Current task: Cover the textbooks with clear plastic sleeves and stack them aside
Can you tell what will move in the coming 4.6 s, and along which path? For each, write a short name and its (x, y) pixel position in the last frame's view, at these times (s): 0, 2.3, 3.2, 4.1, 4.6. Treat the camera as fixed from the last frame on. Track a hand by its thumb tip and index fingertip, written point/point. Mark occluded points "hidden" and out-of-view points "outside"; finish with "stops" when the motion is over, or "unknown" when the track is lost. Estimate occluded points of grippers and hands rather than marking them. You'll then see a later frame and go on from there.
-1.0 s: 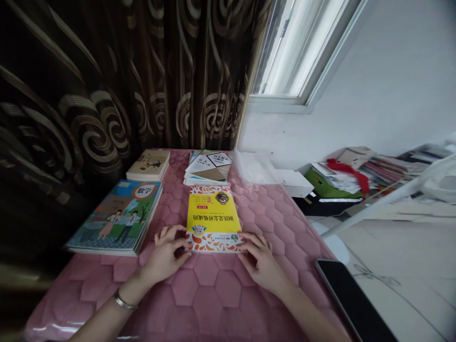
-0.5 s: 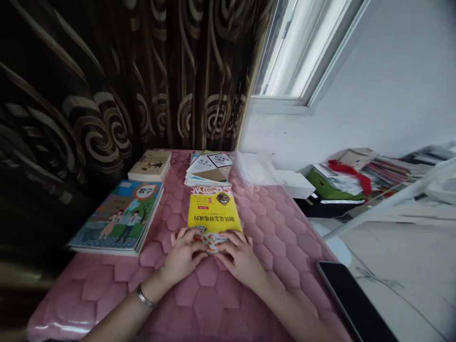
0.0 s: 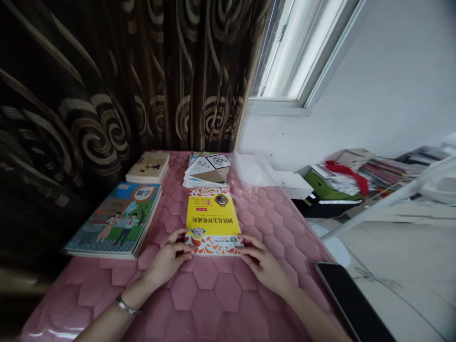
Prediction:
yellow book with red-patterned borders: (212, 220) (210, 207) stops
right hand: (244, 254)/(234, 251) (240, 207)/(241, 215) (239, 208)/(239, 215) (241, 208)/(241, 215) (235, 215)/(232, 216)

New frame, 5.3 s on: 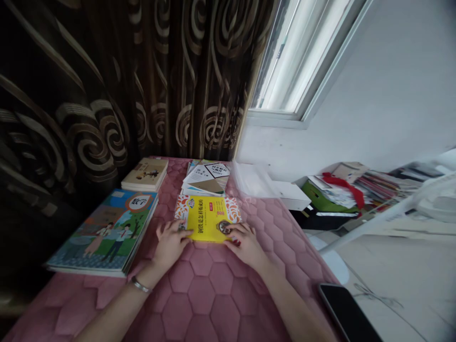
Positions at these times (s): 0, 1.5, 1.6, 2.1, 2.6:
left hand: (186, 238)/(194, 234) (196, 238)/(201, 237) (191, 238)/(199, 236) (170, 238)/(189, 236) (196, 255)/(203, 247)
right hand: (227, 241)/(227, 240) (211, 238)/(211, 240) (218, 238)/(217, 239) (246, 242)/(232, 237) (229, 206)/(227, 204)

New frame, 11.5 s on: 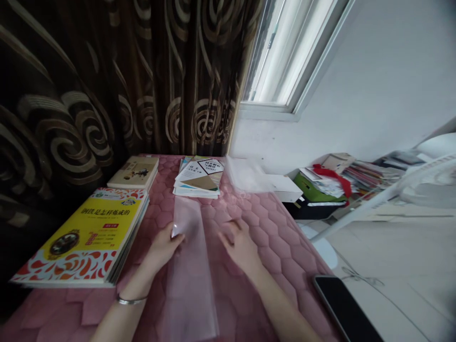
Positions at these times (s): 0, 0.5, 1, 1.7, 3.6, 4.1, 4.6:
white and brown Chinese workbook: (199, 175) (199, 175) (199, 175) (199, 175) (212, 237) (237, 241) (242, 244)
left hand: (187, 235)/(182, 233) (167, 228)/(166, 223) (170, 234)/(169, 219) (228, 289)/(230, 257) (183, 234)/(177, 229) (202, 241)/(203, 236) (219, 268)/(213, 240)

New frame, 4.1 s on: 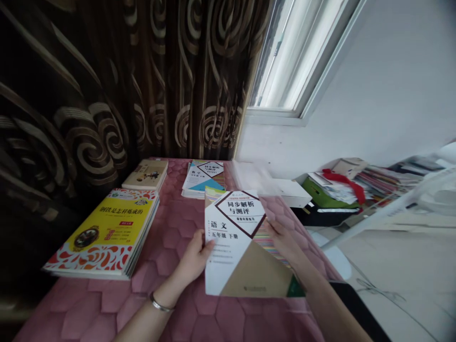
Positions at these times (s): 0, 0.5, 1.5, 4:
white and brown Chinese workbook: (244, 242) (250, 246) (260, 252) (258, 250)
left hand: (211, 240)/(212, 236) (227, 267)/(221, 240) (232, 274)/(225, 243) (231, 271)/(221, 242)

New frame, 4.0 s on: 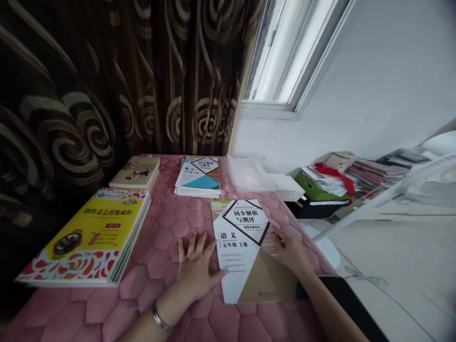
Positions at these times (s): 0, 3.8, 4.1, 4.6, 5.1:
white and brown Chinese workbook: (253, 247) (213, 284) stops
clear plastic backing strip: hidden (217, 224) (225, 211) (236, 191) (245, 176)
left hand: (225, 271)/(215, 241) (198, 238)/(204, 226) (201, 260)/(206, 237) (204, 259)/(206, 236) (205, 256)/(206, 233)
right hand: (274, 234)/(268, 224) (253, 227)/(249, 228) unknown

